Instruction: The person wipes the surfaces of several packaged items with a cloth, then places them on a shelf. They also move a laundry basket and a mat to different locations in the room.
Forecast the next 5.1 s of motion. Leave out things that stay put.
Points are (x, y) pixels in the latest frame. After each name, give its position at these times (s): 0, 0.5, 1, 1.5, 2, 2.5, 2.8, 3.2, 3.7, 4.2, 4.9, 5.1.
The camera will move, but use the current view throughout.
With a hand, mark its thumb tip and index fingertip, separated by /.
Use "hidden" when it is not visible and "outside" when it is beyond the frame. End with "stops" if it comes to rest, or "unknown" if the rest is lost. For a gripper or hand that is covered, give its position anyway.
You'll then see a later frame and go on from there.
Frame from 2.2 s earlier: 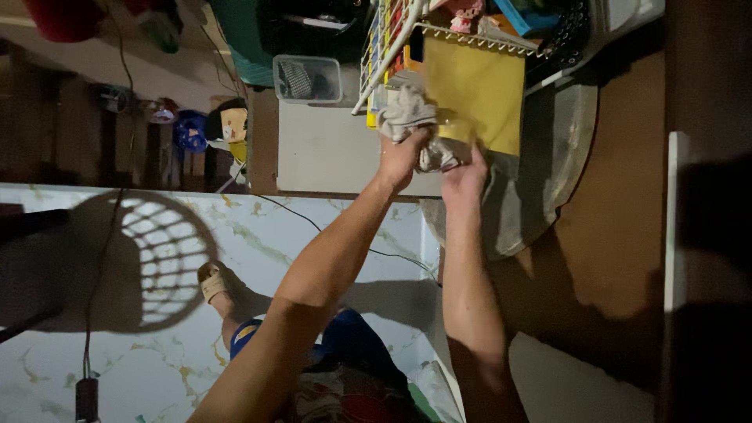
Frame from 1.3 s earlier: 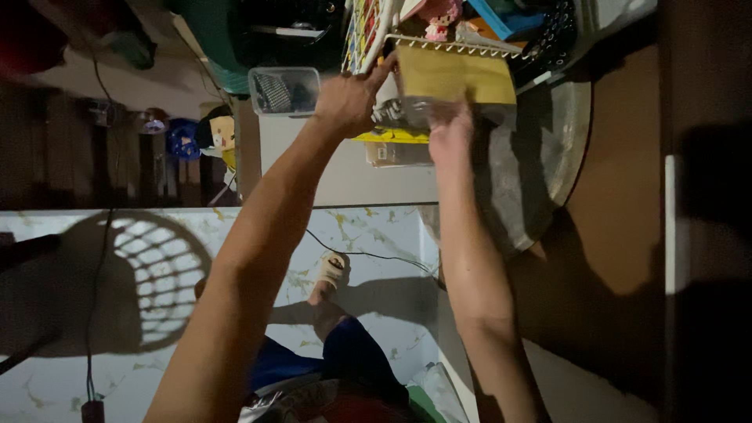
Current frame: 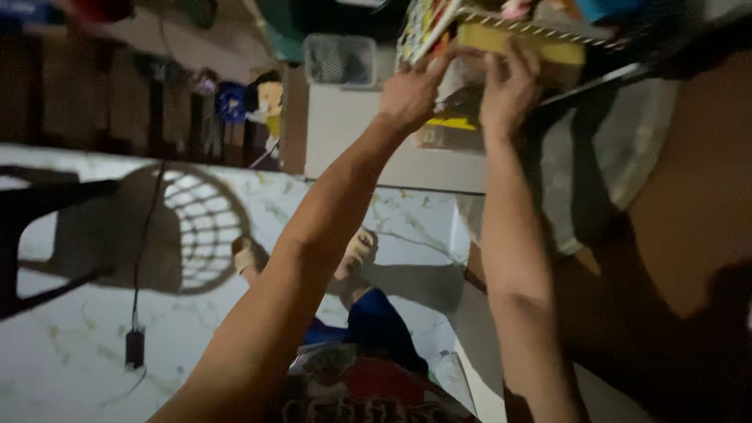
white cleaning cloth: (447, 85) (371, 141) (269, 123) (124, 77) (31, 82) (55, 49) (80, 66) outside outside outside outside hidden
left hand: (431, 92)/(444, 51) (372, 152)/(353, 142) (273, 103)/(248, 92) (10, 112)/(66, 97) outside outside outside (160, 66)/(148, 10) outside outside outside outside
right hand: (489, 55)/(506, 40) (386, 158)/(391, 152) (306, 136)/(296, 101) (207, 49)/(205, 33) (126, 13)/outside (132, 84)/(132, 29) (143, 56)/(150, 52) outside outside outside outside outside

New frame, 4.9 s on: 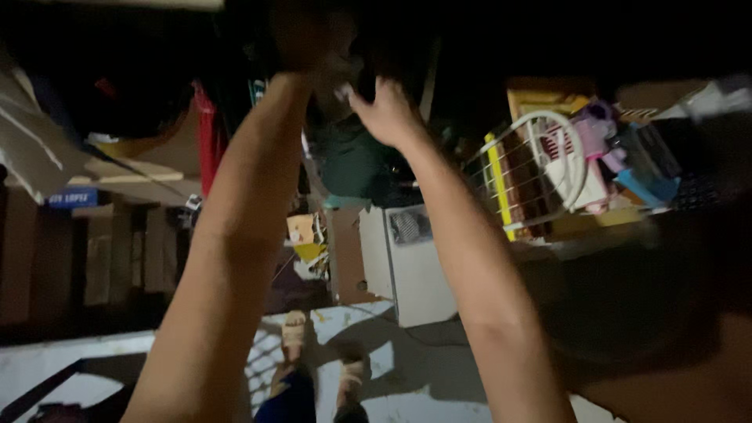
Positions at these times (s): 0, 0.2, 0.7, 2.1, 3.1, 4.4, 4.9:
white cleaning cloth: (341, 65) hidden hidden (396, 162) (340, 43) hidden hidden
left hand: (322, 23)/(314, 14) (330, 43)/(321, 33) (361, 107)/(350, 88) (389, 212)/(351, 162) (319, 80)/(311, 55) outside outside
right hand: (356, 100)/(378, 70) (359, 118)/(376, 84) (385, 172)/(392, 137) (432, 122)/(431, 105) (364, 115)/(373, 70) outside outside

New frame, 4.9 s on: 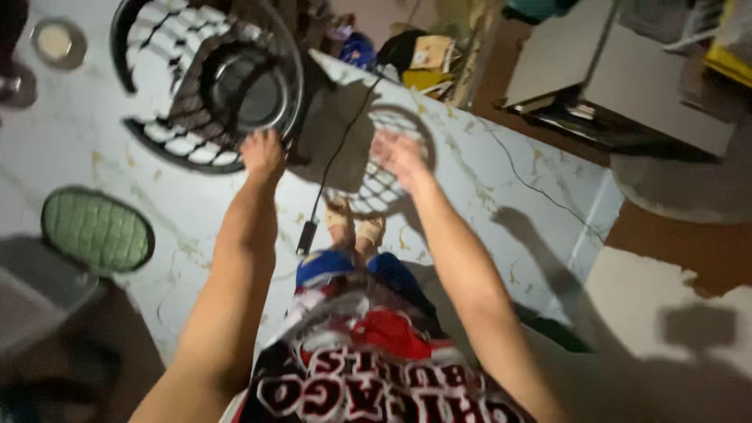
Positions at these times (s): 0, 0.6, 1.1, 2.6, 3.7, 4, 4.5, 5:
black plastic laundry basket: (214, 80) (267, 80) (534, 174) (523, 155) outside outside outside outside
left hand: (277, 153)/(267, 133) (347, 143)/(333, 140) (553, 264)/(552, 244) (500, 192)/(498, 183) (137, 78)/(139, 43) outside outside outside
right hand: (382, 138)/(379, 138) (442, 186)/(437, 179) (553, 245)/(565, 230) (562, 215)/(594, 205) (162, 55)/(158, 53) outside outside outside

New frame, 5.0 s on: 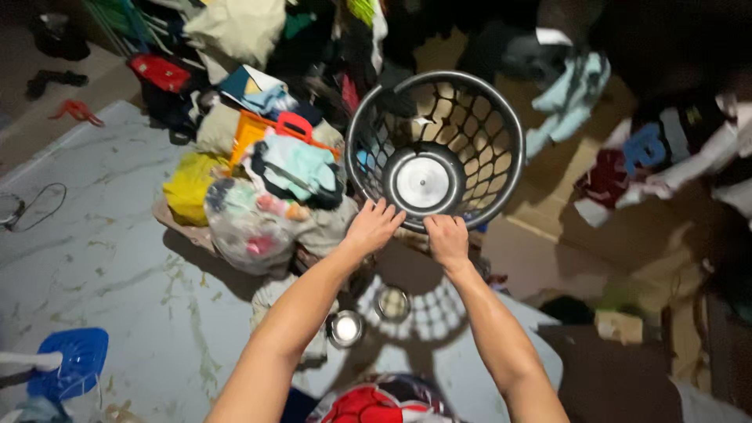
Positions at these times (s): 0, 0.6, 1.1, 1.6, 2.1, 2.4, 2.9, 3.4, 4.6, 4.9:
black plastic laundry basket: (435, 153) (131, 25) outside outside outside outside (49, 23) (100, 70) outside hidden
left hand: (392, 224)/(402, 209) (204, 149)/(203, 126) (116, 112)/(116, 94) (79, 71)/(81, 63) (52, 64)/(61, 65) (47, 67)/(51, 68) (71, 85)/(71, 83) (108, 116)/(113, 111) (114, 117)/(131, 92) (186, 152)/(205, 126)
right hand: (430, 227)/(427, 224) (222, 139)/(221, 135) (137, 104)/(133, 96) (94, 61)/(93, 57) (68, 53)/(68, 48) (66, 59)/(69, 56) (71, 74)/(73, 63) (86, 87)/(99, 74) (118, 121)/(137, 100) (193, 161)/(204, 139)

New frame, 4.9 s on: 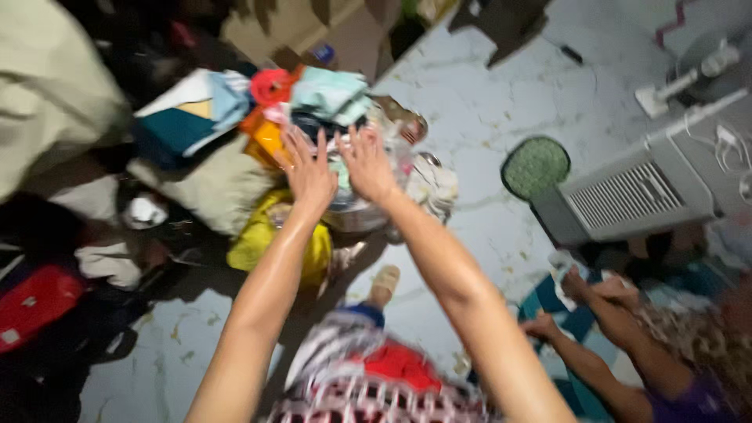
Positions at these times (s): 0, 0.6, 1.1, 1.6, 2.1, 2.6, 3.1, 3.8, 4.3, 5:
brown woven plastic stool: (499, 24) (499, 24) (499, 24) (499, 24) (499, 24) (498, 21) outside outside outside (187, 278)
left hand: (339, 168)/(322, 127) (494, 70)/(507, 39) (547, 22)/outside outside outside outside outside outside (372, 0)/outside (107, 417)/outside
right hand: (354, 160)/(343, 128) (522, 85)/(525, 44) (593, 28)/outside outside outside outside outside outside outside (262, 175)/(238, 123)

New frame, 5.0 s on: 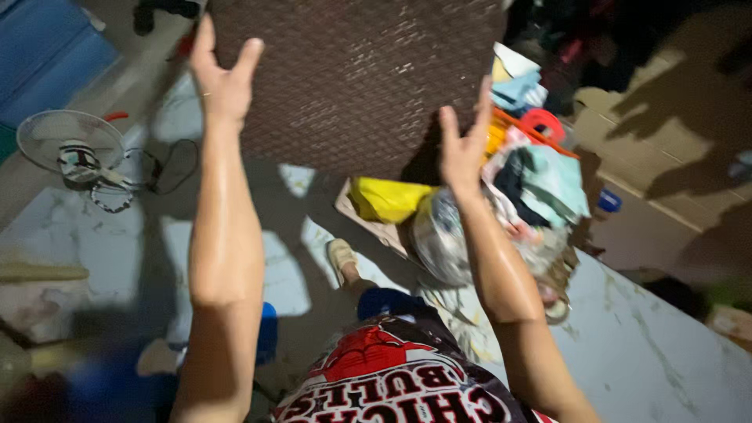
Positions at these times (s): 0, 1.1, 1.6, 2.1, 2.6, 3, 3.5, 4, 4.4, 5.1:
brown woven plastic stool: (353, 82) (291, 103) (304, 115) (302, 108) (302, 108) (302, 108) hidden hidden hidden hidden
left hand: (257, 45)/(208, 13) (263, 99)/(257, 80) (277, 115)/(273, 99) (308, 112)/(320, 89) (413, 128)/(437, 99) (547, 236)/(596, 215) (703, 384)/outside outside outside outside
right hand: (444, 110)/(485, 78) (300, 127)/(337, 118) (314, 140)/(346, 131) (319, 131)/(339, 109) (412, 166)/(441, 133) (537, 272)/(584, 254) outside outside outside outside

